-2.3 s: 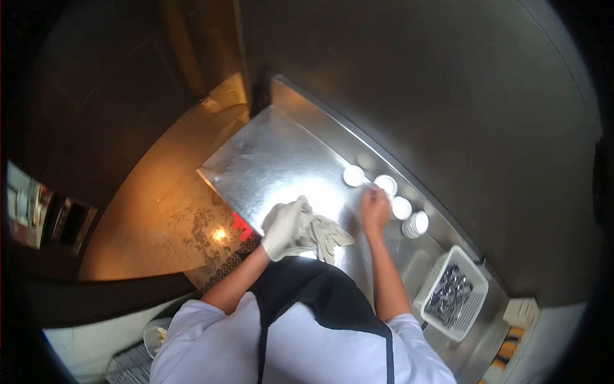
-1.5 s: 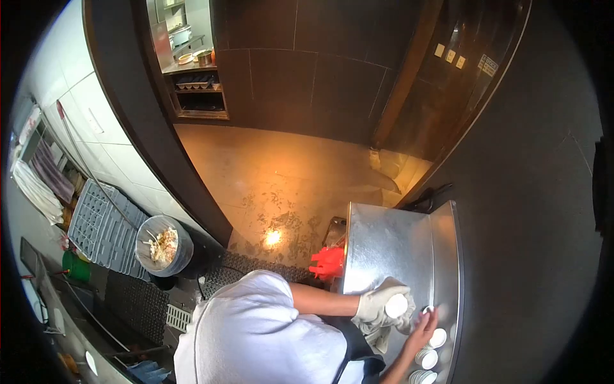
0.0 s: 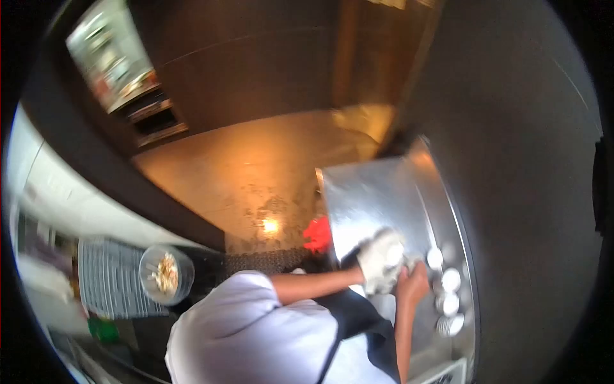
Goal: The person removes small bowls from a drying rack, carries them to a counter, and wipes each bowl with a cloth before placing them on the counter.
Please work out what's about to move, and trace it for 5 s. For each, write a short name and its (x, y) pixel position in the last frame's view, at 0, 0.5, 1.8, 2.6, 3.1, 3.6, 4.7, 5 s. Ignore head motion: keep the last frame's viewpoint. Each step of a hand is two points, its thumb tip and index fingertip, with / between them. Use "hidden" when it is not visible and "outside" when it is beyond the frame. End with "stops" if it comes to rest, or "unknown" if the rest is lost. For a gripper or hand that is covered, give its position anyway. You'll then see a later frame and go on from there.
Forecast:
beige cloth: (382, 263) (382, 271) (398, 267) (395, 258) (407, 239) (398, 238) (399, 246) (401, 249)
small white bowl: (394, 252) (406, 261) (443, 251) (443, 251) (443, 251) (443, 251) hidden hidden
small white bowl: (451, 279) (451, 279) (453, 278) (405, 236) hidden hidden (444, 249) (444, 249)
left hand: (397, 245)/(400, 243) (397, 256)/(399, 246) (407, 261)/(414, 261) (417, 226)/(420, 235) (429, 226)/(433, 242) (421, 236)/(418, 237) (410, 226)/(402, 236) (410, 231)/(410, 243)
right hand: (404, 270)/(415, 265) (413, 263)/(412, 263) (448, 275)/(465, 274) (402, 276)/(413, 271) (413, 247)/(419, 240) (411, 242)/(419, 237) (435, 267)/(441, 270) (442, 279)/(452, 282)

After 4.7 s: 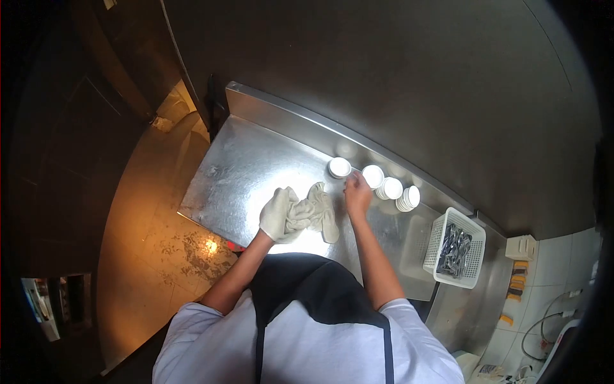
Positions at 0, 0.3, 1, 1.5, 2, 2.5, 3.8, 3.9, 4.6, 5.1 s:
beige cloth: (299, 214) (303, 211) (295, 218) (271, 214) (286, 208) (283, 206) (303, 207) (302, 207) (305, 207) (276, 212)
small white bowl: (372, 176) (372, 175) (300, 199) (257, 193) (275, 197) (293, 200) (342, 166) stops
small white bowl: hidden hidden (372, 176) (372, 176) (372, 176) (372, 176) (372, 175) (373, 175) (363, 169) (268, 186)
left hand: (289, 189)/(293, 203) (294, 189)/(305, 199) (293, 184)/(300, 191) (250, 174)/(266, 174) (291, 186)/(301, 182) (289, 180)/(293, 182) (325, 200)/(328, 188) (323, 203)/(323, 191) (322, 199)/(318, 187) (286, 192)/(279, 175)
right hand: (348, 180)/(355, 175) (364, 183)/(376, 176) (328, 202)/(340, 181) (308, 223)/(303, 209) (297, 214)/(296, 203) (320, 198)/(321, 194) (380, 175)/(386, 170) (383, 174)/(387, 171) (370, 172)/(373, 171) (318, 223)/(319, 211)

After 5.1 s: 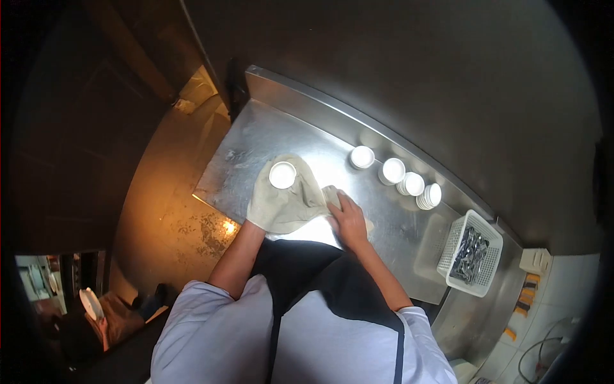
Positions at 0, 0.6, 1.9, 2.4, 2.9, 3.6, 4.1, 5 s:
beige cloth: (291, 201) (307, 210) (354, 206) (363, 204) (360, 223) (341, 235) (349, 230) (315, 214)
small white bowl: (282, 175) hidden (369, 160) (364, 156) stops
small white bowl: (393, 170) (393, 170) (393, 170) (393, 170) (399, 170) (335, 210) (337, 209) (339, 206)
left hand: (301, 181)/(295, 163) (307, 182)/(321, 176) (363, 159)/(356, 163) (363, 175)/(362, 173) (358, 197)/(363, 194) (324, 192)/(335, 193) (355, 212)/(364, 208) (330, 195)/(328, 187)
right hand: (334, 215)/(336, 202) (323, 204)/(317, 190) (376, 239)/(379, 229) (391, 200)/(399, 190) (390, 181)/(403, 168) (377, 243)/(374, 229) (367, 236)/(361, 225) (369, 218)/(371, 205)

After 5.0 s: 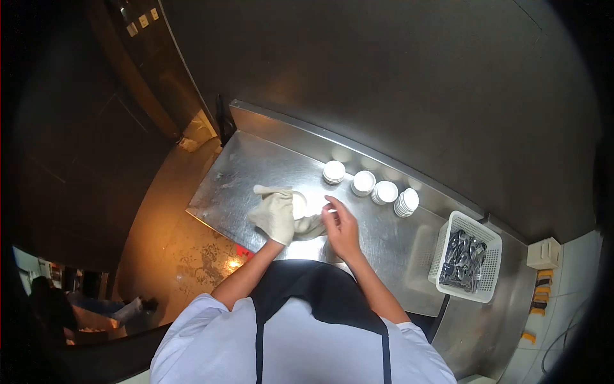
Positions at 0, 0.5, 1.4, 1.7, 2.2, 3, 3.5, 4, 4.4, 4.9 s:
beige cloth: (282, 217) (299, 221) (297, 220) (299, 221) (279, 216) (291, 207) (281, 207) (297, 213) stops
small white bowl: (298, 204) (330, 171) (325, 167) (325, 167) (325, 167) (325, 167) (325, 167) hidden hidden hidden
small white bowl: (364, 181) (364, 181) (365, 179) (307, 198) (271, 195) (286, 197) (296, 198) (334, 171) (326, 167) (326, 167)
left hand: (294, 198)/(293, 193) (292, 204)/(294, 200) (284, 193)/(293, 205) (296, 196)/(304, 202) (280, 186)/(285, 183) (310, 195)/(309, 193) (295, 195)/(294, 189) (295, 207)/(292, 201) (296, 201)/(299, 202) (298, 201)/(302, 200)
right hand: (325, 213)/(327, 201) (343, 180)/(346, 175) (375, 175)/(378, 173) (327, 187)/(330, 185) (315, 231)/(317, 216) (303, 202)/(303, 195) (312, 205)/(316, 193) (345, 176)/(348, 175) (372, 181)/(379, 179) (372, 179)/(374, 181)

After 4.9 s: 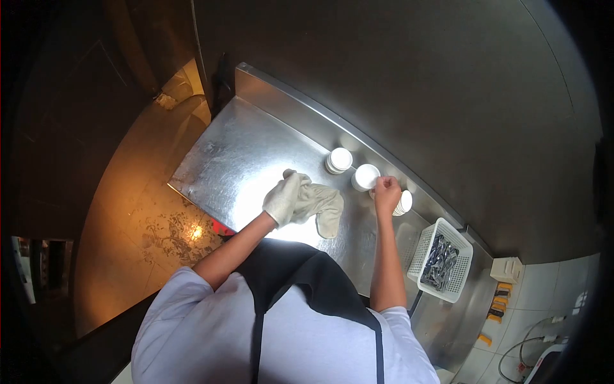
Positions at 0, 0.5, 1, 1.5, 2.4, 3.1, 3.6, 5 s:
beige cloth: (305, 202) (292, 200) (287, 187) (283, 196) (292, 202) stops
small white bowl: (366, 176) (280, 185) hidden hidden (320, 185) (342, 158) stops
left hand: (305, 189)/(307, 189) (278, 164)/(291, 168) (279, 159)/(298, 158) (285, 165)/(301, 172) (297, 189)/(295, 182) (275, 198)/(274, 198) (281, 199)/(282, 199) (276, 199)/(277, 200)
right hand: (379, 177)/(380, 180) (318, 216)/(322, 205) (290, 205)/(288, 184) (289, 197)/(288, 191) (328, 187)/(329, 182) (357, 216)/(350, 220) (363, 219)/(356, 226) (368, 218)/(354, 224)

